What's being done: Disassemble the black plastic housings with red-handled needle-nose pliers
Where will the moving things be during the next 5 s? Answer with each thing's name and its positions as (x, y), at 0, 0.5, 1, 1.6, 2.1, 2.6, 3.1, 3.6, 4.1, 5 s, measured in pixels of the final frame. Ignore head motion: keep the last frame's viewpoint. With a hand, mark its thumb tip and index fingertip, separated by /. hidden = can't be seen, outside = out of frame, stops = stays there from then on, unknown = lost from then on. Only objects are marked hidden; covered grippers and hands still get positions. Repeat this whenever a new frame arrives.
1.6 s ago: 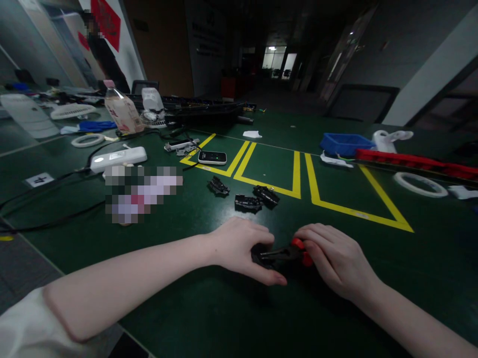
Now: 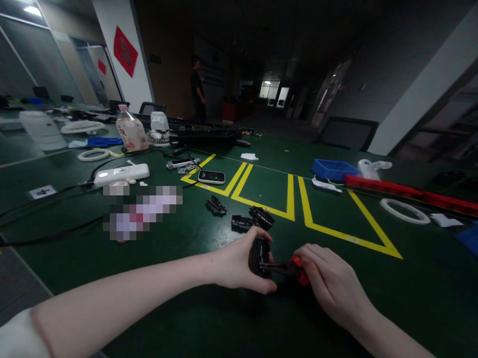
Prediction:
red-handled needle-nose pliers: (297, 270) (298, 270) (297, 270) (297, 271) (297, 274) (296, 272) (294, 270) (296, 271) (294, 271) (304, 259)
black plastic housing: (260, 258) (261, 260) (259, 260) (261, 265) (259, 265) (258, 263) (256, 259) (257, 260) (257, 257) (256, 245)
left hand: (277, 296)/(273, 242) (287, 301)/(276, 240) (284, 296)/(267, 245) (285, 303)/(273, 246) (283, 309)/(270, 250) (284, 304)/(268, 252) (282, 294)/(269, 250) (282, 297)/(270, 251) (281, 291)/(268, 247) (267, 260)/(262, 232)
right hand: (302, 257)/(293, 263) (302, 258)/(295, 264) (302, 259)/(294, 262) (301, 258)/(293, 267) (301, 258)/(292, 268) (301, 261)/(291, 266) (298, 260)/(290, 264) (300, 259)/(289, 263) (293, 271)/(292, 272) (301, 261)/(299, 253)

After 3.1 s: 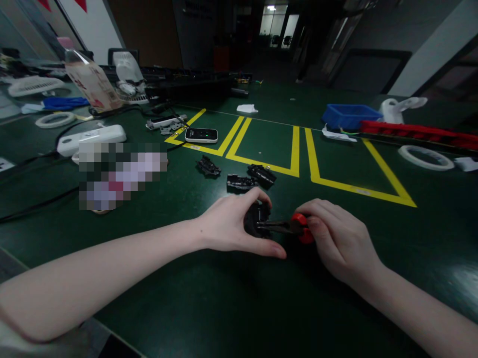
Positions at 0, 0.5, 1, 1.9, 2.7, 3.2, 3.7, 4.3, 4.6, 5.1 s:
red-handled needle-nose pliers: (300, 228) (302, 228) (301, 229) (311, 215) (308, 217) (311, 215) (312, 216) (342, 205) (352, 200) (352, 189)
black plastic housing: (257, 220) (258, 221) (257, 217) (256, 204) (259, 211) (264, 209) (265, 211) (262, 207) (263, 204) (260, 203)
left hand: (287, 255)/(272, 209) (287, 258)/(272, 210) (285, 251)/(270, 205) (270, 219)/(263, 190) (273, 225)/(275, 203) (268, 212)/(276, 198) (273, 214)/(273, 198) (269, 202)/(271, 189) (273, 205)/(269, 188) (268, 206)/(272, 186)
right hand: (307, 217)/(296, 221) (309, 216)/(295, 220) (300, 229)/(298, 229) (307, 217)/(306, 209) (305, 220)/(299, 211) (307, 218)/(306, 215) (307, 217)/(306, 213) (326, 211)/(322, 195) (337, 210)/(335, 186) (345, 191)/(334, 177)

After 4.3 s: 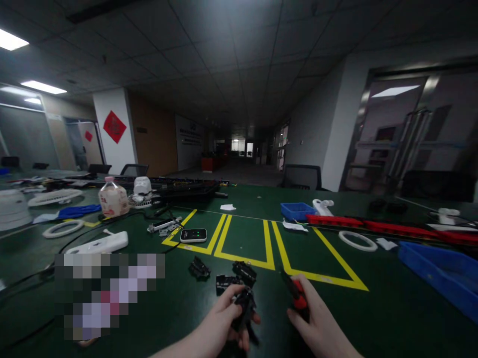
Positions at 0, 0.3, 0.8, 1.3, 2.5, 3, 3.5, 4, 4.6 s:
red-handled needle-nose pliers: (298, 296) (302, 290) (298, 280) (304, 300) hidden (275, 313) (271, 312) (269, 313) (268, 317)
black plastic housing: (243, 308) (244, 304) (240, 304) (242, 309) (234, 303) (232, 303) (228, 297) stops
left hand: (247, 301)/(249, 285) (250, 304)/(247, 284) (246, 306)/(249, 282) (249, 313)/(242, 279) (253, 329)/(241, 277) (251, 327)/(243, 281) (245, 324)/(241, 282) (245, 323)/(241, 285) (245, 318)/(240, 287)
right hand: (290, 305)/(283, 288) (296, 302)/(290, 279) (291, 283)/(287, 270) (299, 297)/(294, 289) unknown

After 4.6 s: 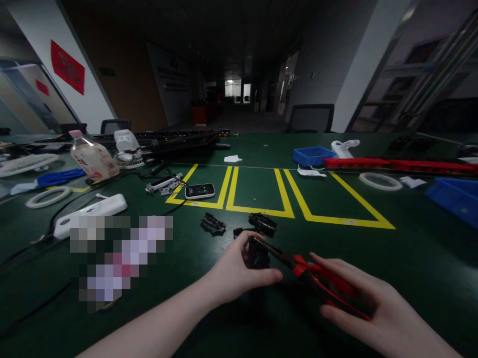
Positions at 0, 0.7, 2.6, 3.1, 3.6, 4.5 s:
red-handled needle-nose pliers: (300, 266) (307, 277) hidden hidden hidden (312, 291)
black plastic housing: (257, 255) (260, 266) (261, 274) (260, 277) (261, 274) (263, 280)
left hand: (284, 277)/(269, 242) (284, 300)/(274, 253) (292, 314)/(276, 248) (294, 318)/(281, 259) (293, 317)/(270, 254) (290, 314)/(281, 263)
right hand: (320, 302)/(310, 256) (325, 313)/(314, 266) unknown

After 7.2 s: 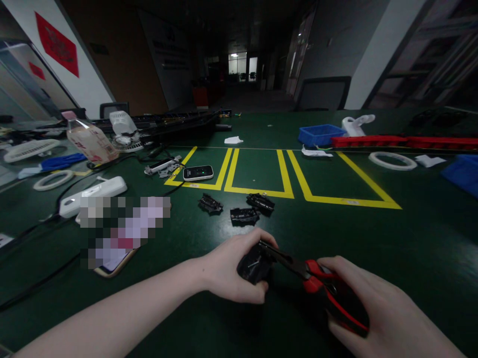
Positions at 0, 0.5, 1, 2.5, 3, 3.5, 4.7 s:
red-handled needle-nose pliers: (314, 276) (313, 276) (315, 274) (322, 272) hidden hidden (328, 266)
right hand: (328, 308)/(308, 267) (328, 309)/(307, 261) (330, 305)/(310, 259) (340, 293)/(321, 254) unknown

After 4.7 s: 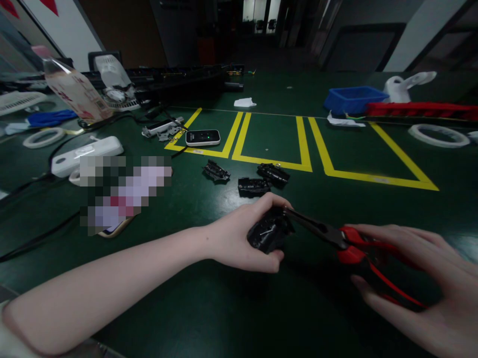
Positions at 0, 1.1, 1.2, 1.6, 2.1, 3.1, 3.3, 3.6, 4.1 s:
red-handled needle-nose pliers: (352, 246) (337, 247) (339, 246) (345, 246) (347, 248) (338, 259) (337, 260) (339, 264) (338, 260)
black plastic housing: (270, 230) (271, 233) (272, 233) (275, 233) (278, 236) (280, 247) stops
left hand: (283, 260)/(295, 215) (284, 260)/(306, 206) (284, 258)/(305, 201) (286, 257)/(304, 204) (296, 264)/(311, 222) (302, 280)/(304, 249) (304, 278)/(303, 247) (304, 279)/(302, 250) (303, 278)/(300, 245)
right hand: (355, 267)/(349, 231) (346, 269)/(335, 232) (349, 266)/(338, 234) (350, 258)/(347, 233) (347, 259)/(343, 234) (340, 272)/(333, 250) (333, 272)/(330, 253) (317, 276)/(325, 254) (319, 270)/(327, 255)

